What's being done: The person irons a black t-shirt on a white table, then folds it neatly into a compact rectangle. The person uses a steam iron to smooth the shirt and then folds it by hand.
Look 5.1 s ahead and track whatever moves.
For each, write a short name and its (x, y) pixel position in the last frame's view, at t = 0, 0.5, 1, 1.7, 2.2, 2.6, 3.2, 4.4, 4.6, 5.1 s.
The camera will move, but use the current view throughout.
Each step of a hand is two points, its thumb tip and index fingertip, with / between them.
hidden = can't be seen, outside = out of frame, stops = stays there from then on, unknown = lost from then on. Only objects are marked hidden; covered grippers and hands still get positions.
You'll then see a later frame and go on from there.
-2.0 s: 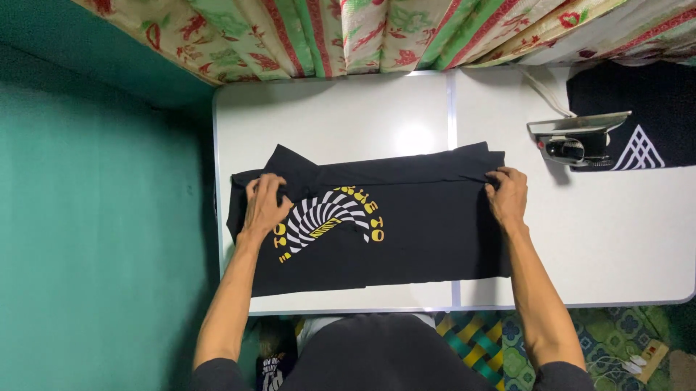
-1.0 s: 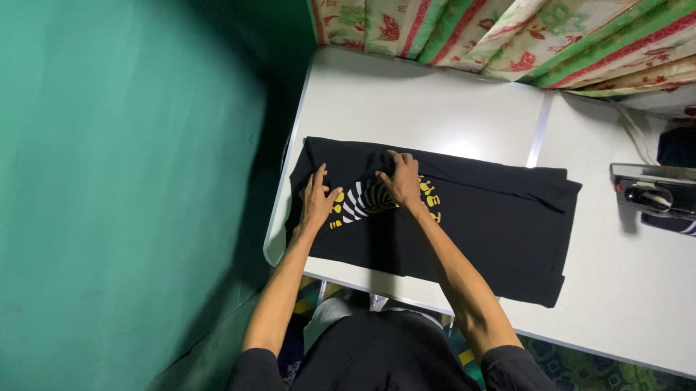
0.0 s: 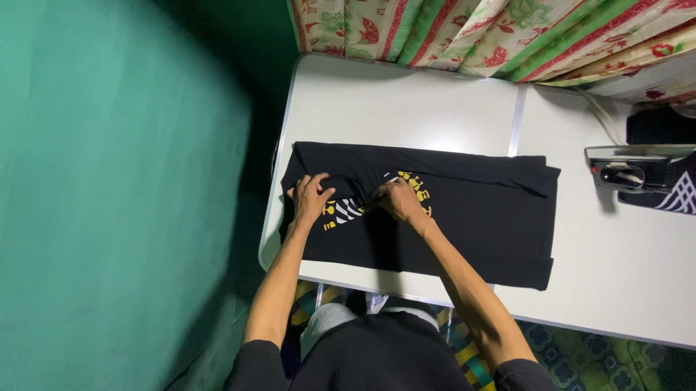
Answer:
black t-shirt with yellow and white print: (419, 213) (424, 215) (421, 215) (426, 209) (425, 206) (427, 209) (430, 204) (420, 212) (423, 202) (420, 200)
left hand: (333, 191)/(328, 175) (337, 189)/(325, 171) (326, 213)/(327, 200) (333, 213)/(334, 212) (397, 186)/(389, 174) (389, 183)/(394, 171) (385, 181)/(388, 171) (299, 140)/(301, 137) (301, 135)/(302, 132) (315, 166)/(302, 168)
right hand: (382, 199)/(378, 192) (379, 195)/(381, 194) (380, 204)/(384, 205) (428, 200)/(430, 193) (548, 189)/(554, 187) (546, 190)/(547, 189) (547, 198)/(551, 197) (552, 178)/(555, 182) (558, 162)/(560, 167) (536, 196)/(547, 197)

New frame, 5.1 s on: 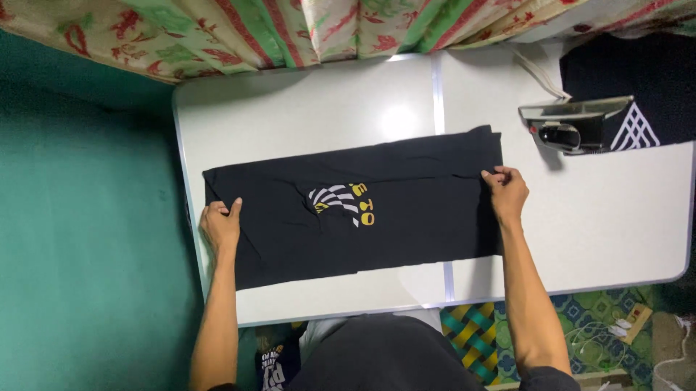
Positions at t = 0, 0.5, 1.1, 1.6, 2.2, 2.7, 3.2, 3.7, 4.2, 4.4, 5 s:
left hand: (239, 201)/(226, 207) (233, 208)/(218, 211) (243, 241)/(240, 243) (240, 248)/(230, 244) (249, 253)/(243, 249) (213, 172)/(209, 162) (208, 169)/(212, 167) (211, 224)/(213, 227) (256, 248)/(251, 250) (249, 259)/(244, 256) (251, 269)/(250, 266)
right hand: (483, 172)/(495, 169) (498, 168)/(503, 169) (304, 228)/(313, 224) (306, 228)/(310, 227) (313, 240)/(308, 233) (312, 240)/(312, 231) (312, 237)/(310, 230) (310, 228)/(323, 225) (314, 229)/(319, 228) (309, 236)/(322, 227) (313, 250)/(312, 240)

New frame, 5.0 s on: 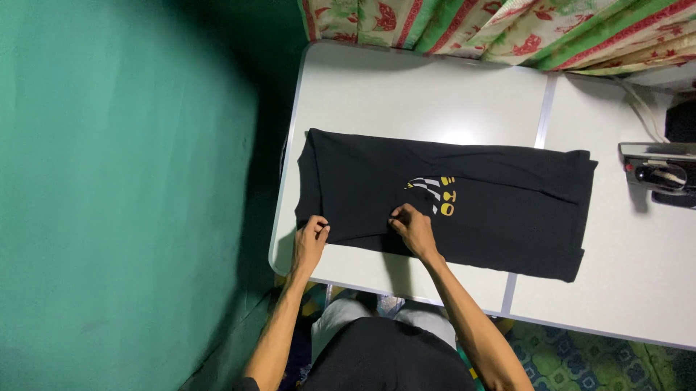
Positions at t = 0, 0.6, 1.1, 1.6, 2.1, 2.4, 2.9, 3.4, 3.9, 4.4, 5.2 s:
black t-shirt with yellow and white print: (443, 203) (436, 200) (435, 196) (440, 195) (444, 201) (445, 205) (443, 201) (444, 202) (435, 187) (439, 192) (426, 201)
left hand: (326, 227)/(325, 224) (361, 197)/(362, 193) (412, 180)/(411, 169) (408, 176)/(411, 172) (317, 135)/(309, 129) (318, 131)/(322, 130) (312, 128)/(312, 129) (281, 128)/(286, 125) (293, 136)/(301, 119) (305, 140)/(314, 124) (299, 130)/(294, 126)
right hand: (391, 223)/(391, 215) (509, 205)/(505, 204) (563, 188)/(566, 192) (572, 193)/(574, 197) (582, 164)/(590, 170) (576, 160)/(583, 166) (585, 168)/(588, 166) (590, 163)/(604, 155) (510, 149)/(517, 138) (553, 183)/(566, 175) (550, 194)/(554, 200)

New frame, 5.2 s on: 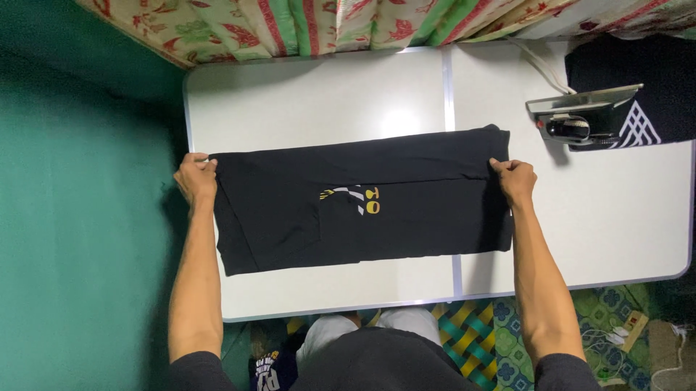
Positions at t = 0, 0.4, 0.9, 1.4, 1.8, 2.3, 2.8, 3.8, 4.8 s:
left hand: (213, 160)/(206, 157) (205, 161)/(197, 161) (239, 204)/(235, 208) (244, 208)/(230, 213) (251, 230)/(238, 233) (258, 247)/(239, 246) (251, 242)/(234, 249) (216, 150)/(207, 156) (206, 157)/(201, 153)
right hand: (492, 161)/(497, 166) (497, 158)/(504, 163) (500, 169)/(503, 171) (499, 171)/(503, 168) (494, 173)/(498, 174) (503, 171)/(506, 172) (501, 166)/(503, 165) (501, 122)/(504, 131) (500, 116)/(503, 121)

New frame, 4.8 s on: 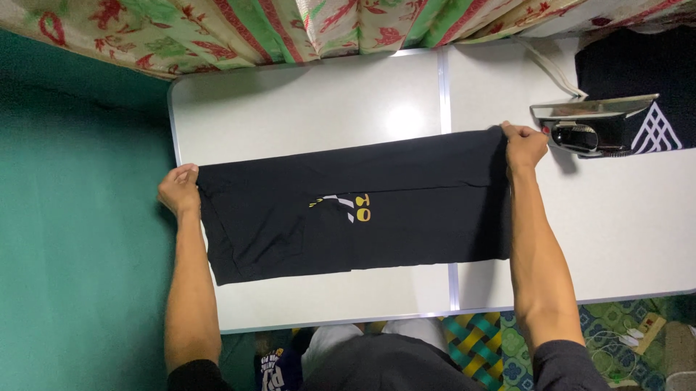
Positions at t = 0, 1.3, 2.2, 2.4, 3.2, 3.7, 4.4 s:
left hand: (196, 168)/(191, 163) (312, 200)/(313, 195) (259, 179)/(249, 157) (251, 176)/(230, 154) (307, 163)/(303, 146) (279, 157)/(274, 156) (277, 158)/(274, 157)
right hand: (504, 122)/(507, 128) (503, 170)/(506, 175) (459, 156)/(478, 132) (481, 150)/(508, 129) (482, 138)/(486, 125) (471, 126)/(483, 123) (469, 120)/(470, 120)

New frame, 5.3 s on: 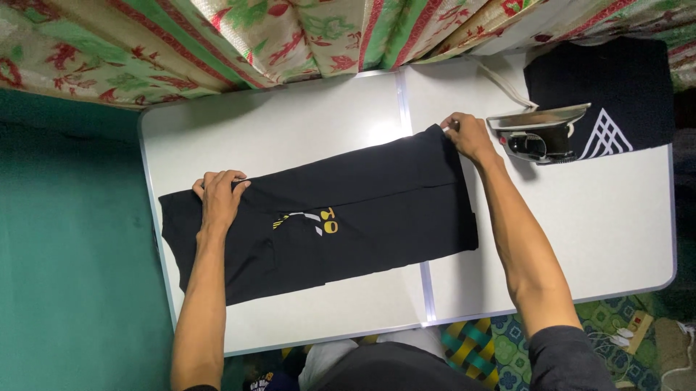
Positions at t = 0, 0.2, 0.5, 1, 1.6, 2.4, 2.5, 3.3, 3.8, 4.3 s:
black t-shirt with yellow and white print: (322, 220) (322, 221) (321, 221) (322, 219) (329, 213) (329, 213) (329, 213) (330, 205) stops
left hand: (248, 183)/(245, 178) (248, 184)/(245, 180) (248, 184)/(244, 180) (247, 183)/(244, 182) (231, 182)/(225, 178) (175, 199)/(172, 200) (173, 199)/(170, 197) (245, 197)/(231, 178) (306, 179)/(291, 155) (331, 165)/(318, 141)
right hand: (447, 133)/(442, 127) (436, 144)/(438, 134) (435, 144)/(438, 139) (441, 146)/(441, 131) (464, 111)/(465, 118) (447, 110)/(457, 119) (448, 109)/(460, 119) (429, 142)/(450, 117) (423, 146)/(439, 118) (409, 138)/(424, 112)

